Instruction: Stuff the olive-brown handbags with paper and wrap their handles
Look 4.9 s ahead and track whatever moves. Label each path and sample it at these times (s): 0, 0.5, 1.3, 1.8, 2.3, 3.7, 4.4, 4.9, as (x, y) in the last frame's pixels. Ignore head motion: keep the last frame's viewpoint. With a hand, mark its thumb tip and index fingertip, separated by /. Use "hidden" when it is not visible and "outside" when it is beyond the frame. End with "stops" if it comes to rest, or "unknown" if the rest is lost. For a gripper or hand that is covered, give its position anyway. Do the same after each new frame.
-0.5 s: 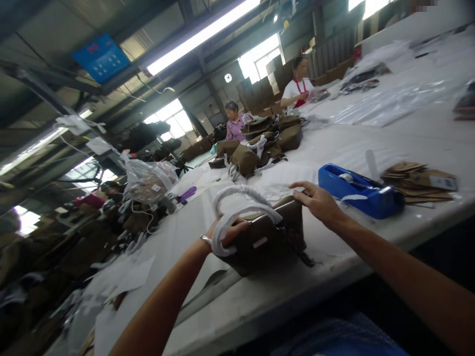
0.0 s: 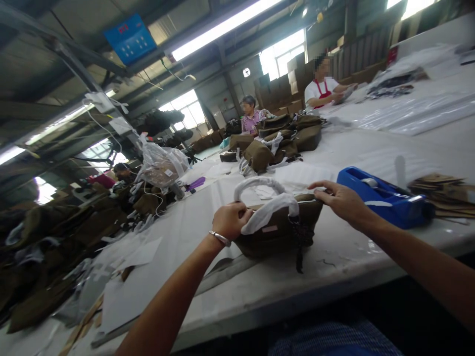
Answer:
olive-brown handbag with wrapped handles: (276, 227) (280, 223) (297, 251) (292, 246) (289, 241) (314, 249) (304, 254) (258, 229)
left hand: (249, 213)/(246, 219) (228, 217)/(223, 212) unknown
right hand: (315, 192)/(310, 191) (334, 189)/(337, 177) (328, 220)/(322, 210) (311, 226)/(312, 209) (325, 237)/(334, 218) (310, 197)/(299, 175) (309, 212)/(302, 195) (328, 191)/(323, 190)

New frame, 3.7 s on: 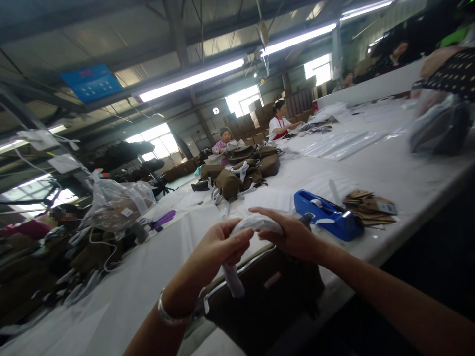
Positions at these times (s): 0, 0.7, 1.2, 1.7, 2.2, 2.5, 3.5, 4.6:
olive-brown handbag with wrapped handles: (267, 292) (264, 297) (214, 281) (216, 269) (231, 262) (257, 273) (259, 291) (256, 297)
white serrated handle strip: hidden hidden (269, 224) (264, 230) (287, 239) (276, 244) (250, 244) (246, 227)
left hand: (252, 230)/(251, 238) (239, 228)/(234, 243) (172, 232)/(159, 254) (180, 244)/(175, 269) (197, 215)/(204, 233) (240, 218)/(243, 231) (237, 229)/(243, 230) (238, 222)/(238, 215)
right hand: (262, 231)/(252, 210) (267, 245)/(261, 227) (287, 216)/(283, 216) (264, 230)/(264, 231) (273, 226)/(277, 238) (282, 251)/(274, 247) (250, 245)/(247, 256) (246, 232)/(252, 244)

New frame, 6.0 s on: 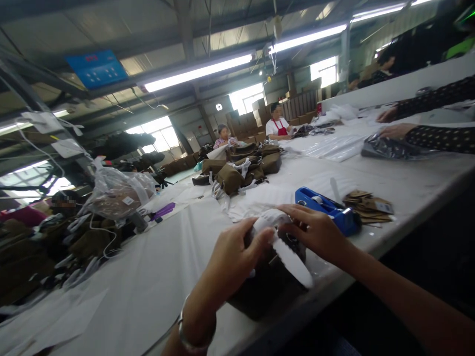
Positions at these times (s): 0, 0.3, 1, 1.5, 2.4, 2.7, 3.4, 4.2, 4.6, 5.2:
olive-brown handbag with wrapped handles: (267, 277) (270, 266) (264, 254) (264, 252) (269, 256) (269, 256) (269, 256) (261, 256) stops
white serrated handle strip: (286, 252) (263, 209) (262, 243) stops
thin tag string: hidden hidden (310, 236) (308, 243) (344, 256) (324, 285) (328, 255) (304, 246) (300, 244) (298, 244)
left hand: (266, 227)/(266, 230) (250, 217)/(247, 205) (282, 273)/(297, 263) (288, 268)/(300, 254) (318, 284)/(324, 298) (324, 286)/(331, 303) (308, 266)/(313, 268) (297, 259)/(288, 244) (296, 259)/(286, 241) (291, 250)/(289, 242)
right hand: (282, 223)/(276, 207) (282, 220)/(276, 208) (314, 238)/(307, 235) (317, 242)/(307, 239) (352, 262)/(343, 251) (339, 288)/(326, 279) (336, 253)/(332, 253) (314, 244)/(309, 243) (311, 241)/(306, 240) (310, 241)/(305, 241)

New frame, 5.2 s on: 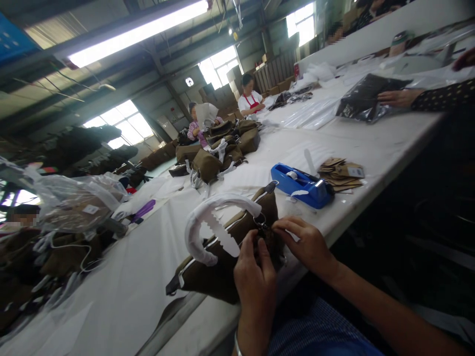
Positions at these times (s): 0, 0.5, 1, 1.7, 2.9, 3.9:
thin tag string: (271, 228) (270, 224) (267, 225) (292, 227) (281, 232) (278, 232)
left hand: (258, 243)/(257, 232) (264, 232)/(254, 225) (263, 230)/(265, 230) (258, 231)/(261, 235) (281, 239)/(287, 238) (280, 238)/(286, 240)
right hand: (278, 228)/(274, 228) (277, 224)/(272, 223) (275, 225)/(269, 225) (308, 222)/(306, 217) (286, 234)/(282, 230) (286, 236)/(278, 231)

